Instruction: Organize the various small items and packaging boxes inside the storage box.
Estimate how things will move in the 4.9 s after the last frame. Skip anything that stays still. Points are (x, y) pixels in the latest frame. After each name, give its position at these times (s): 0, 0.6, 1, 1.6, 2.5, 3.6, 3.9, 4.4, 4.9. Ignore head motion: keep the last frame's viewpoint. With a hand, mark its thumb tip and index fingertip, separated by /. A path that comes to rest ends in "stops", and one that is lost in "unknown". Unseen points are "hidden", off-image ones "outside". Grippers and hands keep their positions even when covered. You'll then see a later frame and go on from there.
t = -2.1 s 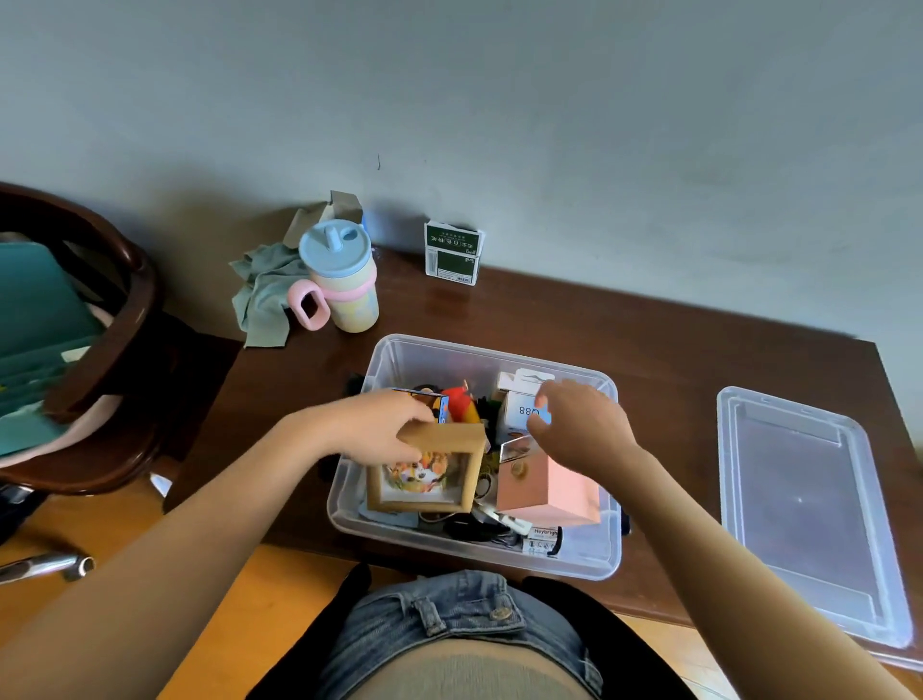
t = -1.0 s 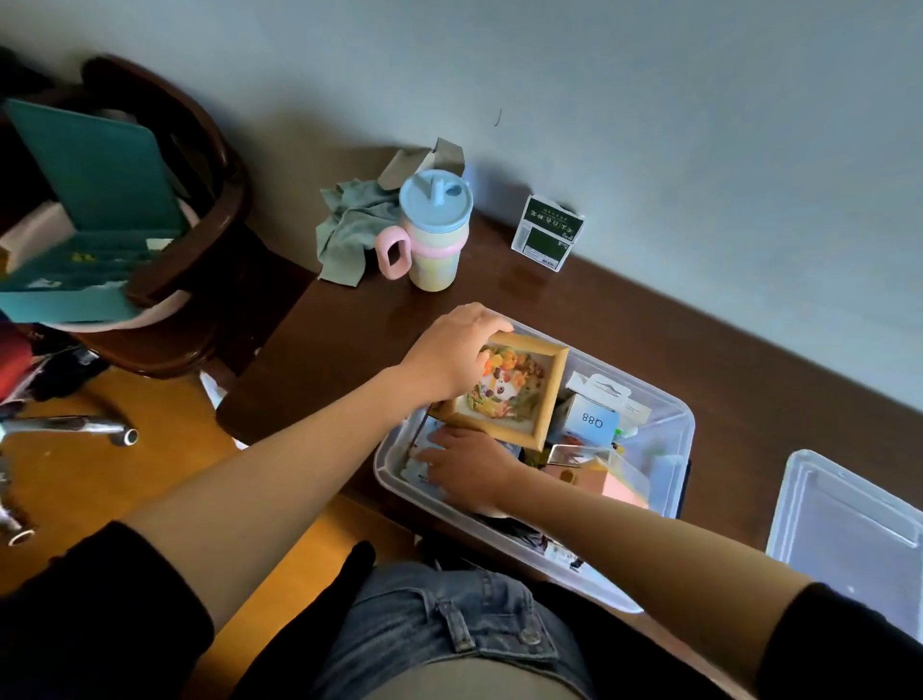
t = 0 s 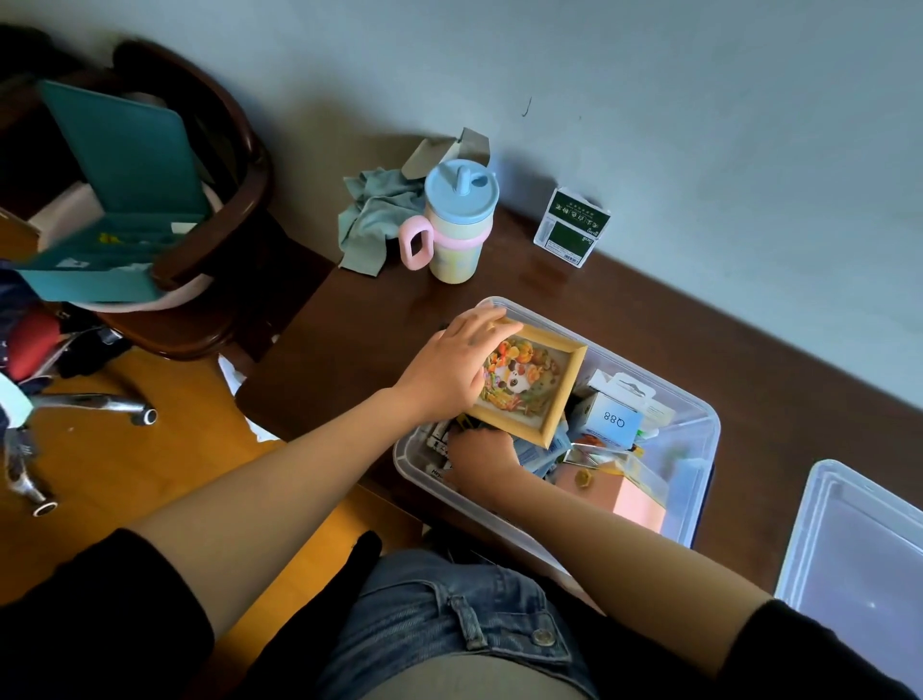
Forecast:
wooden picture frame: (522, 381) (520, 388) (489, 434) stops
pink box with clear lid: (613, 491) (613, 491) (613, 491) (638, 507) (560, 368) (541, 354) stops
white battery: hidden hidden (574, 459) (712, 449) hidden hidden hidden hidden hidden
left hand: (478, 364)/(515, 319) (487, 363)/(518, 317) (555, 411)/(595, 393) (612, 538)/(639, 452) (525, 405)/(552, 313) (613, 482)/(589, 475) (620, 498)/(598, 474) (594, 459)/(591, 445) (618, 474)/(619, 451)
right hand: (448, 454)/(458, 441) (434, 454)/(441, 445) (553, 464)/(558, 469) (701, 443)/(695, 453) (640, 460)/(645, 467) (665, 453)/(657, 468) (668, 466)/(652, 474) (654, 461)/(653, 476) (663, 465)/(647, 473)

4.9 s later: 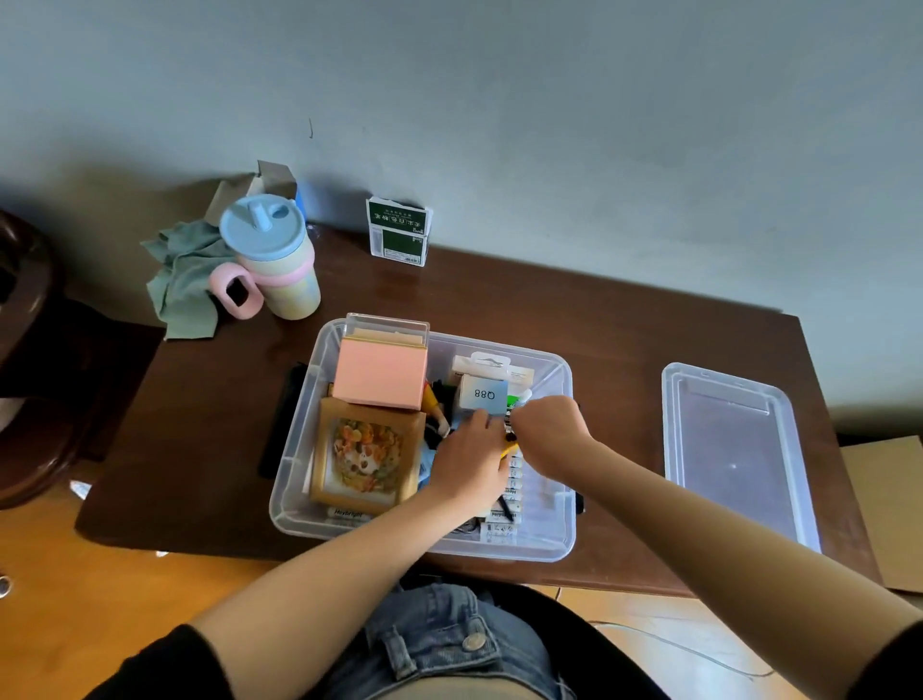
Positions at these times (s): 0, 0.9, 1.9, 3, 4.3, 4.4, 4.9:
yellow tape measure: (508, 450) hidden (454, 394) stops
left hand: (503, 445)/(499, 423) (449, 422)/(463, 416) (450, 474)/(475, 485) (351, 433)/(362, 416) (452, 449)/(463, 448) (476, 433)/(501, 427) (462, 406)/(517, 395)
right hand: (537, 421)/(528, 433) (528, 430)/(515, 431) (519, 461)/(479, 445) (527, 457)/(509, 458) (501, 491)/(500, 457) (504, 495)/(504, 465) (502, 473)/(498, 459)

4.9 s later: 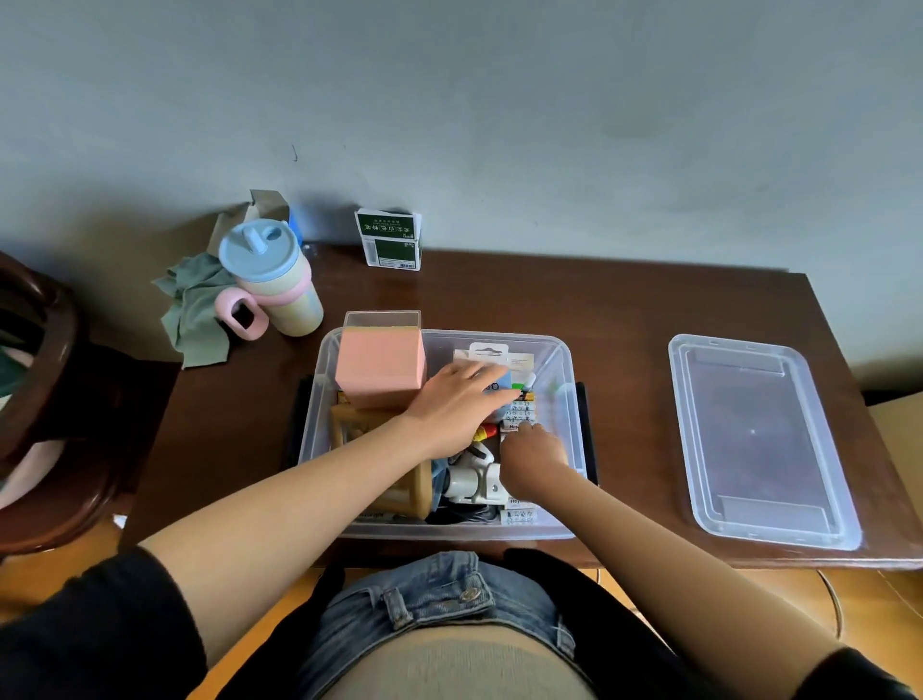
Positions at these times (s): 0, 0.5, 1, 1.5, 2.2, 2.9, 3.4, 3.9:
wooden picture frame: (375, 455) (375, 455) (370, 474) (407, 454) (416, 445) (385, 456) stops
white battery: hidden hidden hidden hidden (368, 504) (472, 455) hidden hidden
left hand: (467, 398)/(520, 381) (350, 440)/(365, 441) (343, 460)/(353, 467) (351, 498)/(348, 515) (342, 498)/(338, 511) (442, 463)/(441, 467) (387, 487)/(368, 500) (373, 495)/(351, 510)
right hand: (515, 460)/(510, 447) (437, 459)/(447, 466) (407, 471)/(430, 475) (450, 450)/(479, 453) (444, 440)/(460, 435) (482, 446)/(480, 452) (536, 433)/(517, 421) (524, 434)/(519, 440)

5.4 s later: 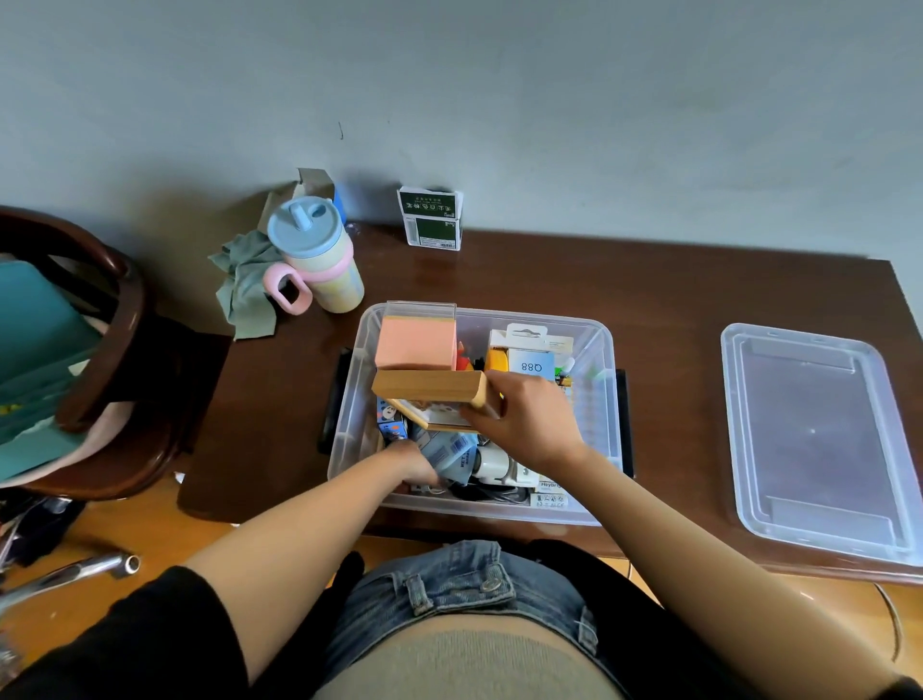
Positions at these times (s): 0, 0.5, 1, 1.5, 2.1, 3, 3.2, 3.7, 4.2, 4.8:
white battery: hidden hidden hidden hidden hidden (484, 445) (508, 448) hidden hidden hidden
left hand: (446, 478)/(424, 459) (413, 450)/(420, 475) (434, 456)/(408, 457) (426, 458)/(415, 468) (432, 484)/(409, 487) (480, 433)/(486, 446) (497, 450)/(503, 448) (442, 436)/(426, 448) (412, 448)/(397, 440) (404, 464)/(409, 472)
right hand: (462, 404)/(488, 406) (459, 405)/(481, 405) (459, 410)/(480, 409) (459, 399)/(484, 401) (460, 403)/(483, 404) (480, 449)/(489, 438) (506, 454)/(520, 452) (574, 420)/(560, 423) (473, 431)/(496, 410) (467, 388)/(490, 384)

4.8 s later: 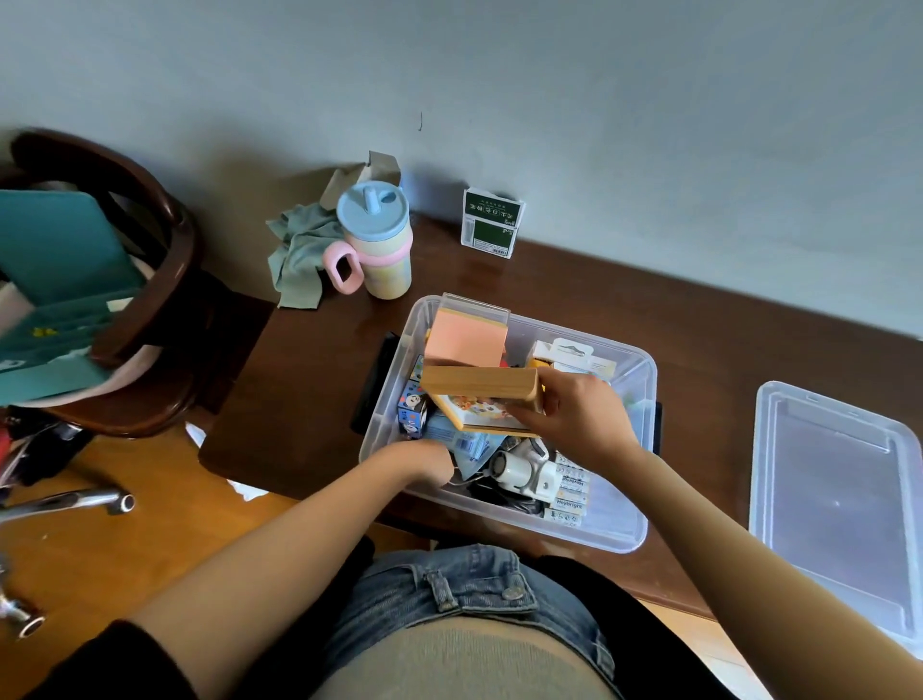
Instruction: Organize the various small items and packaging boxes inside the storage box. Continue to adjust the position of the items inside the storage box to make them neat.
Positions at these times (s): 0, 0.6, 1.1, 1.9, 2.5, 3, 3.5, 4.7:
wooden picture frame: (483, 397) (481, 390) (477, 392) (467, 389) (473, 387) (473, 387) (473, 387) (565, 460)
white battery: hidden hidden hidden (460, 467) (542, 438) hidden hidden hidden
left hand: (428, 460)/(434, 469) (428, 459)/(430, 476) (431, 464)/(427, 460) (474, 462)/(449, 480) (541, 428)/(523, 446) (482, 436)/(476, 461) (444, 462)/(423, 469) (431, 420)/(406, 406)
right hand: (509, 399)/(531, 399) (503, 393)/(528, 396) (495, 398)/(524, 401) (488, 397)/(505, 393) (526, 438)/(523, 423) (605, 436)/(598, 435) (597, 459)/(577, 457) (600, 454)/(582, 435)

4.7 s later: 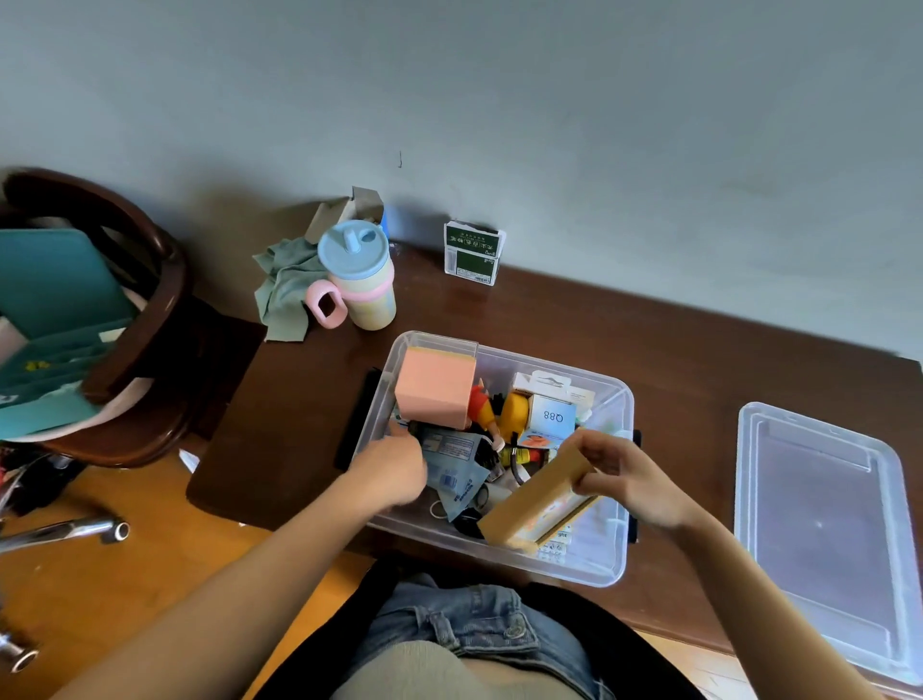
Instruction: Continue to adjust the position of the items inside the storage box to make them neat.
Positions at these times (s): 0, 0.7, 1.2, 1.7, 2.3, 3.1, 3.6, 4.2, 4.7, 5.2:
wooden picture frame: (539, 499) (547, 492) (547, 487) (552, 483) (542, 482) (510, 488) (466, 500) (451, 481) (436, 463) (436, 463)
blue plastic packet: (454, 466) (478, 457) (468, 467) (453, 477) (439, 497) (439, 497) hidden hidden hidden hidden
left hand: (413, 455)/(389, 441) (476, 485)/(454, 444) (451, 483)/(455, 455) (409, 478)/(434, 463) (445, 470)/(441, 474) (437, 449)/(439, 445) (498, 451)/(507, 440) (505, 507)/(513, 479) (502, 495)/(507, 492) (424, 435)/(427, 448)
right hand: (575, 491)/(557, 473) (588, 486)/(568, 462) (589, 485)/(571, 461) (597, 484)/(582, 460) (585, 481)/(570, 459) (546, 496)/(542, 470) (500, 467)/(497, 439) (582, 484)/(577, 493) (580, 486)/(563, 488) (456, 419)/(483, 353)

